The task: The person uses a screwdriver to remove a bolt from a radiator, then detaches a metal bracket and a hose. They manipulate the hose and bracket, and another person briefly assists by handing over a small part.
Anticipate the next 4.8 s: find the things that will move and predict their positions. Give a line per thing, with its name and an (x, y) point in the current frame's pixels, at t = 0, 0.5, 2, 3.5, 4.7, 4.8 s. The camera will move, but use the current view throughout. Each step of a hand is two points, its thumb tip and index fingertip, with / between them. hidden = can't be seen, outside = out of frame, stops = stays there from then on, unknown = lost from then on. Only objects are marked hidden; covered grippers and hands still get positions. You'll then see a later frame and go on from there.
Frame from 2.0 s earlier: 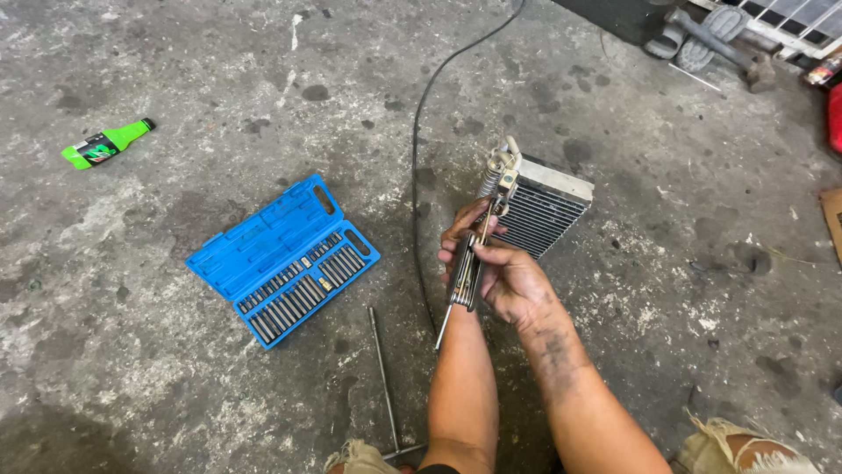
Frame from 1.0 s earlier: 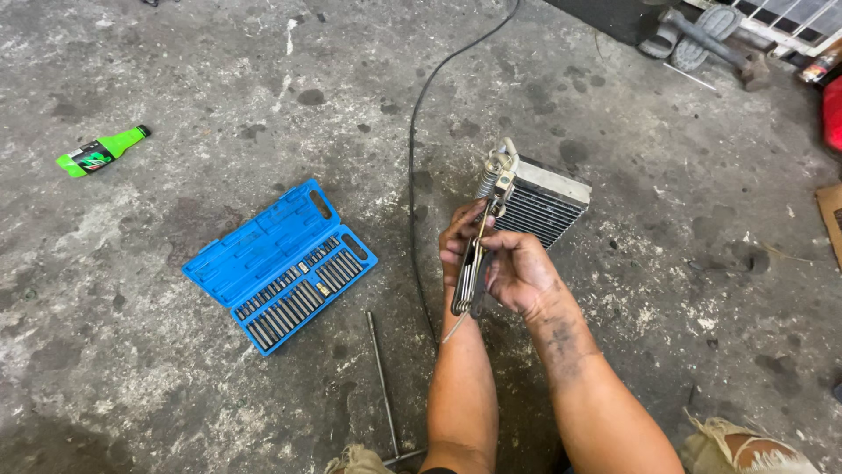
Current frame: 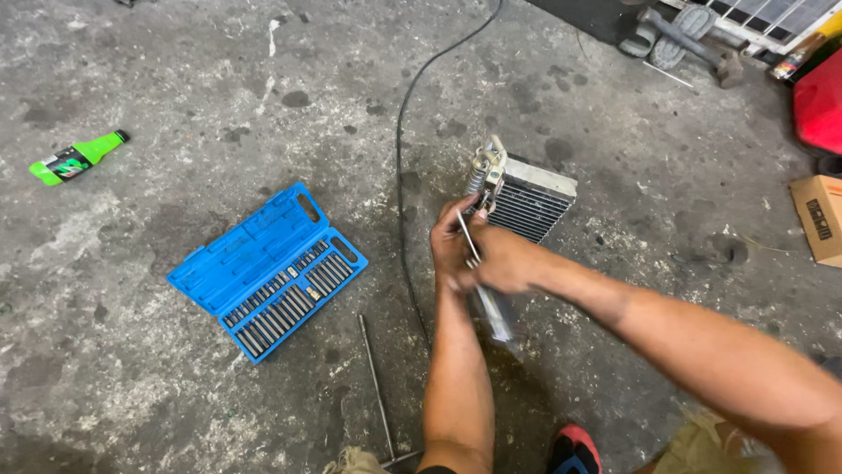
folding hex key set: (489, 305) (596, 335) (573, 362) (573, 362) (538, 346) (534, 345)
small finned radiator core: (526, 201) (533, 211) (547, 216) (543, 222) (549, 203) (546, 198)
metal valve block bracket: (491, 184) (500, 198) (502, 195) (503, 194) (517, 202) (512, 197)
long thin bolt: hidden (489, 213) hidden (478, 232) (515, 286) (515, 286)
left hand: (478, 217)/(475, 200) (483, 217)/(484, 218) (486, 206)/(485, 217) (466, 242)/(467, 245) (529, 212)/(502, 174) (528, 198)/(502, 176)
right hand: (454, 287)/(462, 253) (559, 315)/(550, 305) (517, 211)/(501, 172) (516, 211)/(501, 169) (524, 366)/(535, 335) (524, 363)/(534, 340)

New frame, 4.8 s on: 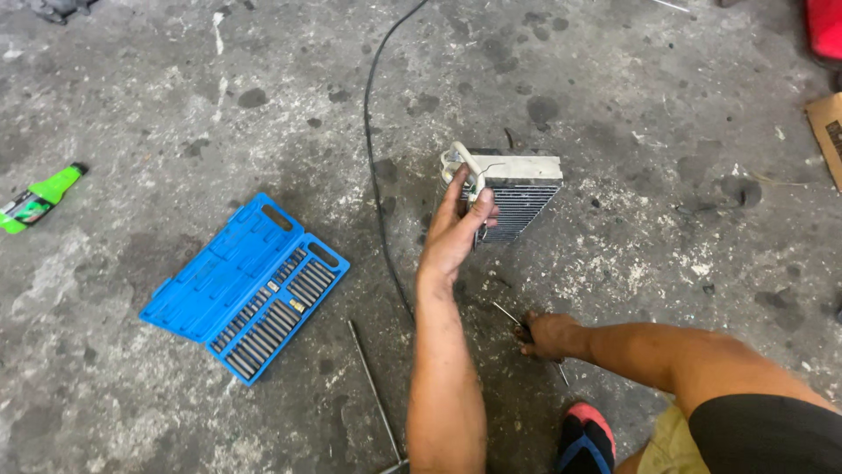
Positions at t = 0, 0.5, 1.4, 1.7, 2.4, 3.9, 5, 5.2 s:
folding hex key set: (530, 334) (556, 270) (581, 260) (591, 268) (607, 258) (606, 278) (599, 277) (597, 279)
small finned radiator core: (513, 191) (480, 152) (488, 159) (489, 160) (487, 155) (492, 159) stops
metal valve block bracket: (476, 196) (453, 179) (507, 183) (511, 187) (506, 186) (519, 190) stops
left hand: (490, 197)/(465, 171) (466, 176)/(445, 147) (540, 218)/(486, 147) (540, 222)/(494, 158) (542, 219)/(493, 157) (548, 226)/(497, 160) (546, 216)/(496, 160) (546, 216)/(497, 160)
right hand: (524, 352)/(532, 325) (549, 282)/(557, 281) (583, 256)/(569, 247) (584, 262)/(572, 252) (599, 239)/(572, 255) (585, 238)/(562, 247) (567, 264)/(560, 245) (565, 271)/(558, 252)

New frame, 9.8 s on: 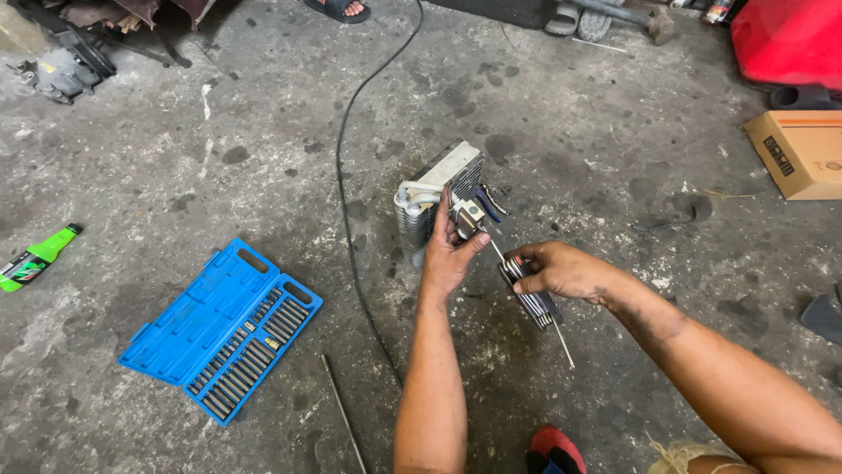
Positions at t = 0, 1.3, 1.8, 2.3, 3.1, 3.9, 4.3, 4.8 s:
folding hex key set: (529, 291) (528, 293) (537, 289) (542, 286) (541, 286) (542, 279) stops
left hand: (489, 237)/(445, 189) (488, 235)/(445, 188) (490, 235)/(435, 192) (500, 238)/(449, 211) (498, 240)/(459, 210) (500, 236)/(451, 217) stops
right hand: (512, 289)/(506, 261) (504, 294)/(505, 281) (514, 301)/(515, 264) (515, 281)/(516, 252) (524, 288)/(518, 250) (514, 285)/(514, 262) (519, 286)/(525, 261) (519, 273)/(518, 275)

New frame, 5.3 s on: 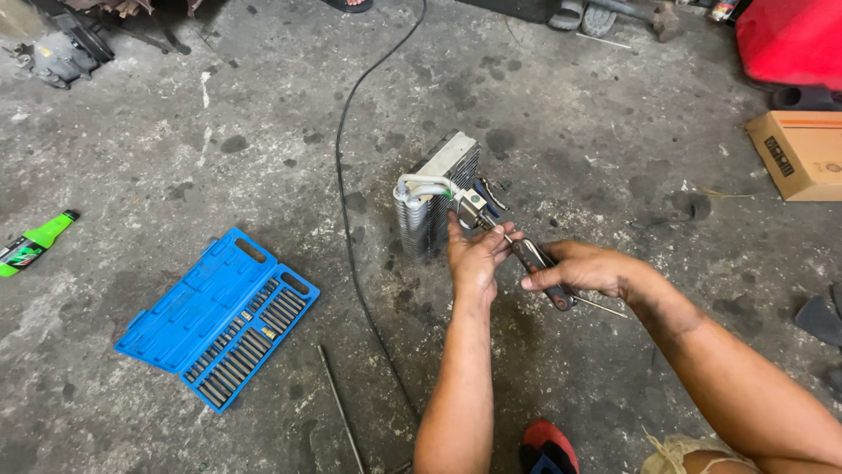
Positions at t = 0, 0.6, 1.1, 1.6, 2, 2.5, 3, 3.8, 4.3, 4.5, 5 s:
folding hex key set: (542, 273) (554, 266) (545, 278) (548, 271) (535, 259) (536, 286) (531, 262) (532, 350) stops
left hand: (499, 229)/(452, 211) (501, 231)/(453, 208) (500, 229)/(453, 207) (502, 230)/(454, 209) (499, 235)/(451, 214) (496, 233)/(450, 219) (496, 237)/(451, 218) (477, 217)/(461, 211) stops
right hand: (524, 284)/(528, 273) (541, 247)/(539, 250) (524, 268)/(526, 259) (523, 280)/(533, 258) (521, 279)/(535, 244) (517, 268)/(530, 263) (530, 287)/(538, 252) (487, 230)/(498, 214) (490, 228)/(501, 214) (489, 230)/(503, 212) (486, 235)/(496, 216)

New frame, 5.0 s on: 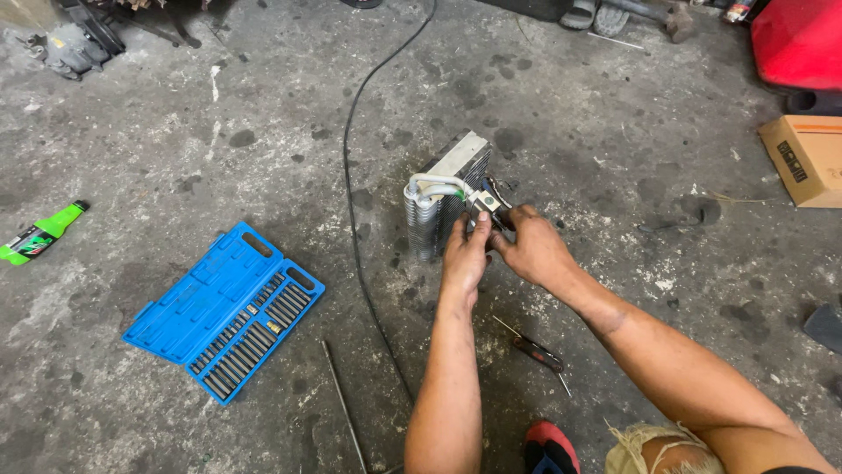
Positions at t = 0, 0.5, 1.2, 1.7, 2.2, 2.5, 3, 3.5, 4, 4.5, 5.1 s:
metal valve block bracket: (484, 203) (483, 203) (484, 203) (494, 214) (507, 225) (476, 203) (495, 213) (483, 209) (491, 223) stops
left hand: (484, 214)/(469, 210) (485, 215)/(471, 208) (483, 214)/(470, 209) (474, 211)/(478, 212) (495, 193)/(481, 196) (467, 181)/(452, 182) (482, 192)/(470, 186) (475, 186)/(467, 188) (483, 193)/(483, 197) (478, 190)/(477, 197) (481, 202)/(460, 201)
right hand: (493, 235)/(504, 217) (496, 232)/(506, 219) (500, 219)/(506, 222) (511, 225)/(504, 229) (518, 235)/(511, 240) (513, 267)/(513, 266) (473, 225)/(494, 205) (488, 203)/(479, 202) (491, 197)/(473, 213) (486, 194)/(473, 212) (493, 182)/(480, 185)

